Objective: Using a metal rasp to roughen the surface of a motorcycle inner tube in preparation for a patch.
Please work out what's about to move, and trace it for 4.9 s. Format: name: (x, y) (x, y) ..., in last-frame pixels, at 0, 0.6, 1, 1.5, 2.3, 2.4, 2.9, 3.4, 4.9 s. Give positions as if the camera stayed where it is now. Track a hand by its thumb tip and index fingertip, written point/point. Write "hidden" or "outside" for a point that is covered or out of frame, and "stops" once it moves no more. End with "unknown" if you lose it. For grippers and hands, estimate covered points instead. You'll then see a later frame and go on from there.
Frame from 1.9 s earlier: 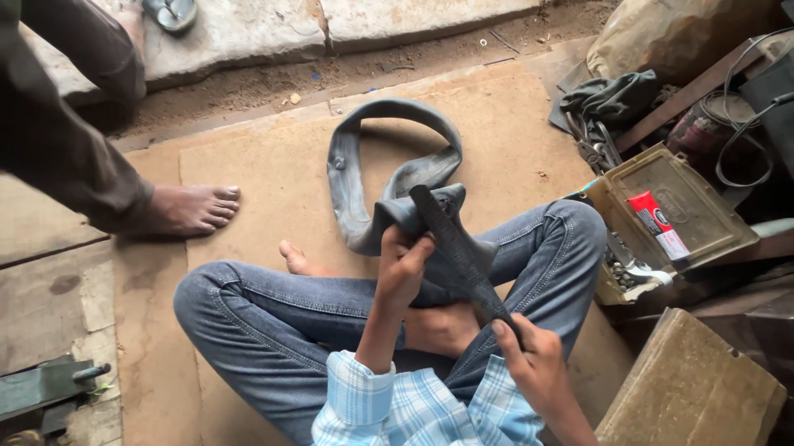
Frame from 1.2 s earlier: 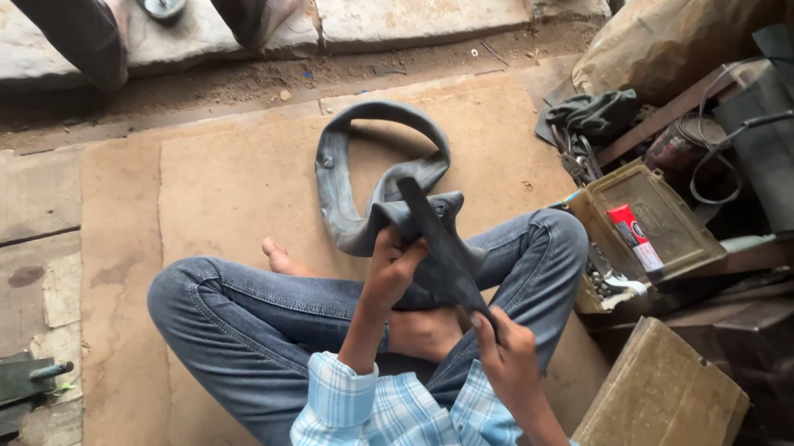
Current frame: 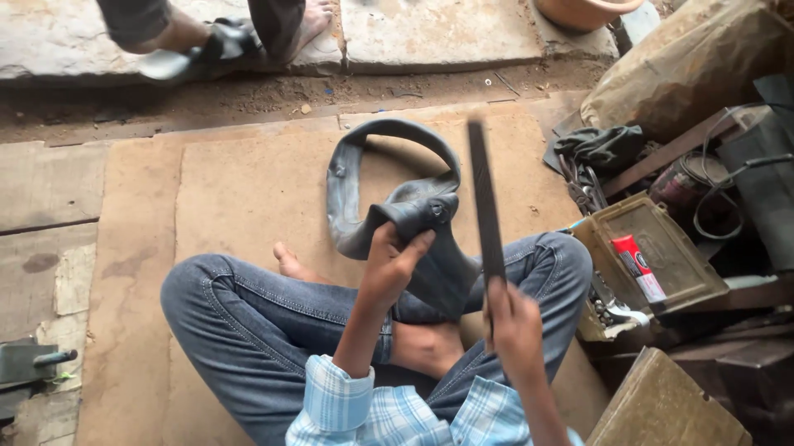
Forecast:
grey rubber inner tube: (399, 204) (404, 199) (411, 203) (407, 209) (399, 207) (401, 209) (400, 212) (396, 228) (397, 231)
long dark metal rasp: (488, 223) (455, 190) (465, 250) (468, 257) (462, 269) (456, 259) (468, 224) (489, 184) (487, 191)
left hand: (432, 234)/(435, 222) (444, 241)/(452, 225) (445, 236)/(447, 224) (443, 245)/(445, 227) (417, 229)/(418, 213) (416, 235)/(416, 219) (445, 248)/(441, 238) (464, 268)/(466, 258) (473, 263)/(475, 259)
right hand: (496, 283)/(486, 313) (476, 244)/(467, 281) (484, 306)/(488, 315) (491, 318)/(485, 341) (488, 330)/(493, 342) (478, 317)/(478, 323) (484, 294)/(482, 316) (496, 249)/(487, 279) (496, 249)/(488, 275)

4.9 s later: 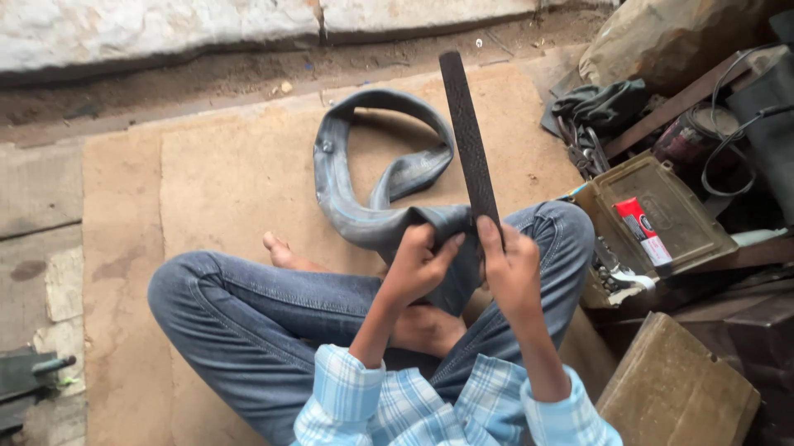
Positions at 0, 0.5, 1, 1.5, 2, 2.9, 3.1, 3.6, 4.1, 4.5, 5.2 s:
grey rubber inner tube: (382, 213) (391, 193) (380, 201) (383, 198) (381, 201) (391, 195) (388, 186) (390, 206) (388, 199) (392, 193) (397, 190)
long dark metal rasp: (473, 164) (467, 247) (472, 241) (452, 169) (462, 214) (442, 171) (442, 219) (462, 178) (457, 217) (444, 243) (460, 269)
left hand: (463, 240)/(464, 236) (437, 225)/(442, 218) (447, 226)/(450, 210) (441, 229)/(445, 227) (444, 237)/(445, 227) (435, 226)/(439, 212) (416, 213)/(417, 197) (451, 233)/(454, 230) (447, 238)/(454, 227) (419, 219)/(423, 205) (422, 212)/(424, 200)
right hand: (485, 224)/(479, 251) (476, 303)/(479, 316) (486, 303)/(485, 325) (465, 239)/(459, 269) (473, 278)/(474, 285) (463, 234)/(462, 250) (463, 286)/(463, 298) (478, 238)/(473, 272) (476, 281)/(476, 313) (477, 306)/(477, 333) (484, 328)/(483, 357)

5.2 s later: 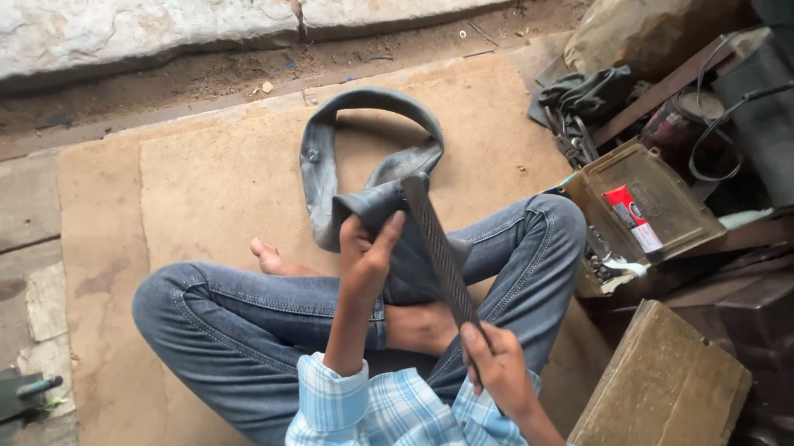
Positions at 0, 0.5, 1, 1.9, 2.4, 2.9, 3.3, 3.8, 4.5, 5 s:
grey rubber inner tube: (376, 193) (386, 199) (378, 204) (384, 189) (379, 199) (383, 194) (372, 211) (370, 204) (374, 206) (379, 204)
long dark metal rasp: (444, 270) (462, 185) (456, 173) (462, 213) (457, 160) (436, 202) (495, 185) (443, 250) (438, 261) (434, 220)
left hand: (402, 215)/(403, 202) (431, 234)/(433, 222) (433, 238)/(432, 234) (423, 227)/(419, 210) (419, 236)/(419, 218) (417, 227)/(419, 223) (439, 235)/(441, 222) (406, 219)/(408, 204) (415, 222)/(417, 210) (420, 222)/(422, 207)
right hand: (469, 329)/(470, 358) (476, 222)/(471, 268) (468, 227)/(460, 268) (484, 265)/(470, 299) (469, 198)/(458, 241) (455, 264)/(451, 287) (504, 221)/(477, 258) (465, 308)/(471, 270) (458, 315)/(471, 274) (442, 274)/(450, 239)

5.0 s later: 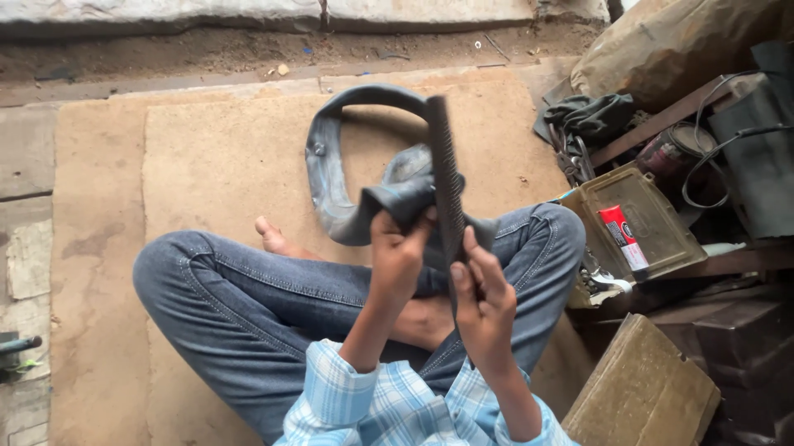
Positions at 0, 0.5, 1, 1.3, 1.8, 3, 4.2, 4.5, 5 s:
grey rubber inner tube: (395, 190) (384, 194) (376, 186) (386, 199) (389, 192) (389, 190) (387, 196) (381, 184) (388, 203)
long dark metal rasp: (450, 211) (470, 178) (449, 255) (466, 209) (466, 230) (459, 250) (467, 203) (455, 267) (473, 222)
left hand: (435, 211)/(438, 196) (436, 213)/(436, 195) (409, 197)/(409, 183) (445, 223)/(449, 211) (429, 213)/(428, 199) (431, 213)/(439, 206) (426, 213)/(436, 218) (400, 199)/(418, 212) (447, 228)/(442, 243)
right hand: (455, 264)/(465, 231) (487, 190)/(469, 167) (451, 323)/(465, 271) (461, 276)/(479, 221) (457, 292)/(482, 240) (466, 307)/(473, 266) (464, 224)/(465, 192) (463, 316)/(464, 269) (491, 269)/(473, 238)

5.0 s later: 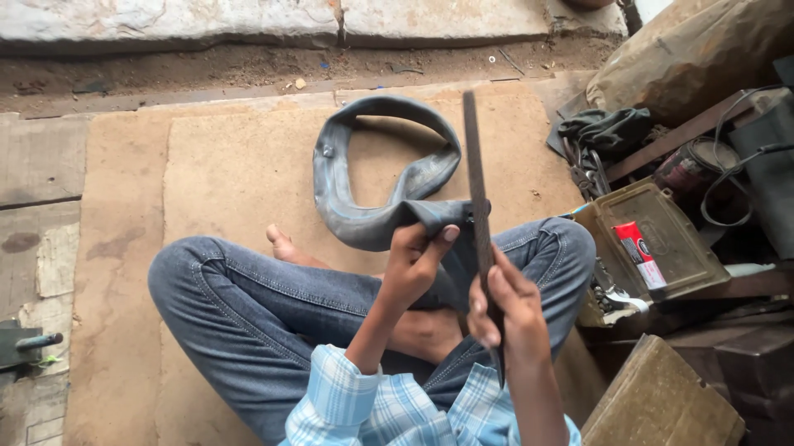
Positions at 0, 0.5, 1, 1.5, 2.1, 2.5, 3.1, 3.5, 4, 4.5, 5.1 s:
grey rubber inner tube: (397, 207) (400, 197) (392, 189) (396, 202) (400, 205) (399, 195) (400, 201) (400, 206) (402, 203) (419, 174) (399, 190)
long dark metal rasp: (481, 225) (464, 252) (462, 290) (467, 241) (503, 185) (470, 255) (474, 252) (497, 230) (522, 265) (530, 263) (458, 239)
left hand: (455, 231)/(450, 246) (445, 232)/(450, 218) (432, 219)/(440, 213) (445, 232)/(456, 222) (461, 236)/(464, 230) (446, 225)/(453, 216) (450, 225)/(456, 218) (455, 221)/(458, 220) (442, 230)/(434, 222) (403, 164)/(405, 161) (407, 183)/(418, 202)
right hand: (498, 272)/(481, 242) (479, 288)/(460, 308) (479, 330)/(463, 345) (477, 280)/(468, 275) (508, 239)/(514, 198) (482, 303)/(484, 261) (485, 297)/(485, 257) (512, 247)/(493, 214) (533, 283)/(522, 249) (537, 301)/(538, 260) (463, 287)/(469, 245)

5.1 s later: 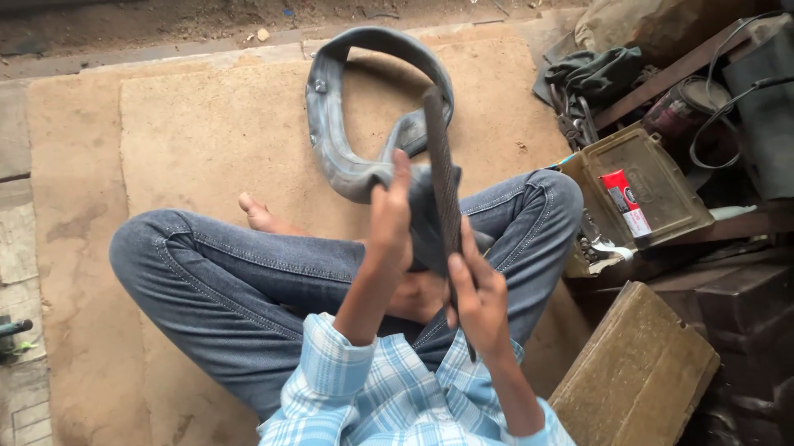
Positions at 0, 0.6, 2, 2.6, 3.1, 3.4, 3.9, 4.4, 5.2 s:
grey rubber inner tube: (387, 164) (394, 157) (394, 169) (395, 178) (397, 170) (393, 188) (394, 178) (394, 165) (399, 172)
long dark metal rasp: (448, 213) (468, 238) (475, 230) (496, 185) (471, 224) (469, 197) (483, 187) (452, 231) (467, 180)
left hand: (395, 156)/(407, 176) (417, 171)/(429, 162) (430, 185)/(437, 171) (460, 210)/(458, 194) (440, 203)/(441, 185) (460, 221)/(465, 200) (466, 225)/(467, 206) (421, 198)/(424, 176) (450, 219)/(455, 201)
right hand: (453, 262)/(460, 219) (476, 283)/(484, 243) (489, 269)/(482, 232) (509, 232)/(495, 192) (491, 275)/(489, 234) (491, 249)/(487, 207) (497, 238)/(503, 197) (460, 273)/(463, 225) (479, 211)/(477, 175)

